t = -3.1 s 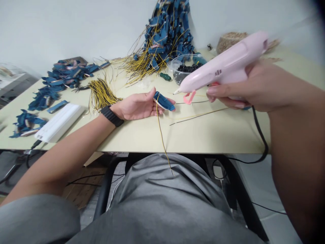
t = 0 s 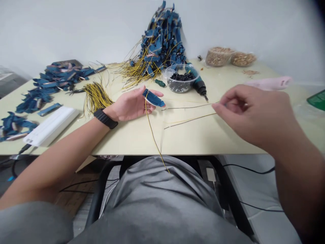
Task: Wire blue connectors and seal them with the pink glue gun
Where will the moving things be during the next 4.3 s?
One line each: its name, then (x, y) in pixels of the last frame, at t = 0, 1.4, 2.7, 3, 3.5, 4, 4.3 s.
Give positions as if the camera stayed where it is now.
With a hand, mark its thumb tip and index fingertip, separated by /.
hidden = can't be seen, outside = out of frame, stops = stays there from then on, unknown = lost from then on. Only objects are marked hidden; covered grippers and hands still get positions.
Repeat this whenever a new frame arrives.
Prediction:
blue connector with wire: (154, 99) (154, 101) (164, 97) (164, 99) (161, 98) (155, 103) (158, 108)
left hand: (148, 85)/(161, 96) (145, 82)/(161, 100) (161, 100)/(159, 91) (172, 113)/(162, 95) (167, 108)/(158, 93) (157, 112)/(157, 98) (157, 120)/(161, 104)
right hand: (219, 109)/(225, 108) (164, 87)/(172, 90) (166, 99)/(171, 100) (165, 100)/(169, 100) (166, 89)/(171, 96) (167, 92)/(171, 96) (159, 103)/(164, 101)

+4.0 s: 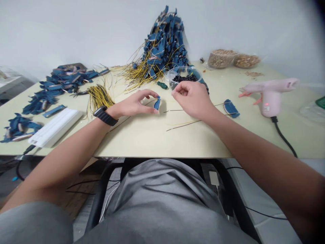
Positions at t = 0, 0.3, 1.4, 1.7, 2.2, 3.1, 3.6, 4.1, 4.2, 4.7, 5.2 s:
blue connector with wire: (157, 104) (161, 110) (165, 106) (161, 108) stops
yellow and black wire: hidden hidden hidden hidden hidden (58, 81) (16, 103) outside outside (151, 117) (157, 118)
left hand: (159, 114)/(159, 100) (159, 122)/(164, 106) (167, 118)/(165, 102) (162, 114)/(160, 92) (93, 102)/(97, 101) (66, 74)/(58, 77) unknown
right hand: (169, 94)/(173, 98) (161, 105)/(166, 103) (175, 85)/(176, 87) (179, 87)/(176, 87) (179, 88)/(175, 89) (179, 90)/(174, 89) (178, 91)/(175, 91) (168, 96)/(170, 97) (161, 104)/(166, 106) (153, 122)/(158, 124) (155, 120)/(162, 123)

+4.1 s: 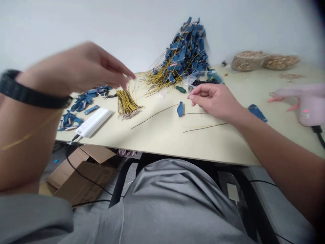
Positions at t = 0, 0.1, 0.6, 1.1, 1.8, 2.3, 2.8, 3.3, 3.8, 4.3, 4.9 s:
yellow and black wire: (33, 134) (62, 143) (170, 118) (175, 120) (177, 108) (175, 105) (177, 108) (175, 108) (176, 108) (177, 107) (178, 109)
left hand: (136, 96)/(139, 90) (148, 108)/(151, 101) (176, 125)/(174, 115) (174, 123)/(172, 126) (174, 113)/(171, 116) (171, 108)/(167, 111) (175, 112)/(171, 114) (172, 115)/(168, 115) (172, 114)/(168, 116) (175, 112)/(173, 115) (176, 112)/(173, 116)
right hand: (187, 100)/(189, 101) (180, 106)/(185, 109) (172, 122)/(177, 125) (173, 121)/(180, 125) (174, 111)/(179, 114) (178, 107)/(176, 107) (183, 106)/(178, 110) (181, 106)/(177, 109) (178, 110)/(178, 112) (180, 111)/(181, 113) (181, 111)/(182, 114)

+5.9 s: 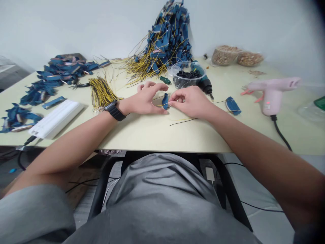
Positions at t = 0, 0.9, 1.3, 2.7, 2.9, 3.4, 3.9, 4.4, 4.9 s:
left hand: (167, 116)/(168, 92) (164, 105)/(164, 103) (162, 106)/(165, 107) stops

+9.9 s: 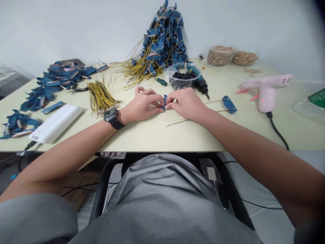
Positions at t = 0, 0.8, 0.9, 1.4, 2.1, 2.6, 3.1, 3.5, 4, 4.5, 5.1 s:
yellow and black wire: hidden hidden hidden hidden hidden hidden (156, 108) (150, 110) (143, 114) (135, 117) (136, 124)
left hand: (162, 110)/(162, 108) (162, 110)/(162, 110) (162, 109)/(162, 110) (162, 109)/(162, 111) (162, 110)/(160, 106) (163, 110)/(161, 106) (167, 116)/(164, 95) (166, 114)/(166, 93) (165, 113)/(168, 89) (161, 94)/(162, 95) (162, 98)/(160, 98)
right hand: (168, 105)/(167, 108) (168, 107)/(167, 111) (168, 107)/(167, 111) (168, 107)/(165, 110) (169, 105)/(168, 108) (170, 105)/(170, 105) (173, 100)/(174, 99) (172, 97)/(173, 99) (164, 101)/(170, 109) (165, 102)/(169, 109) (162, 103)/(167, 110)

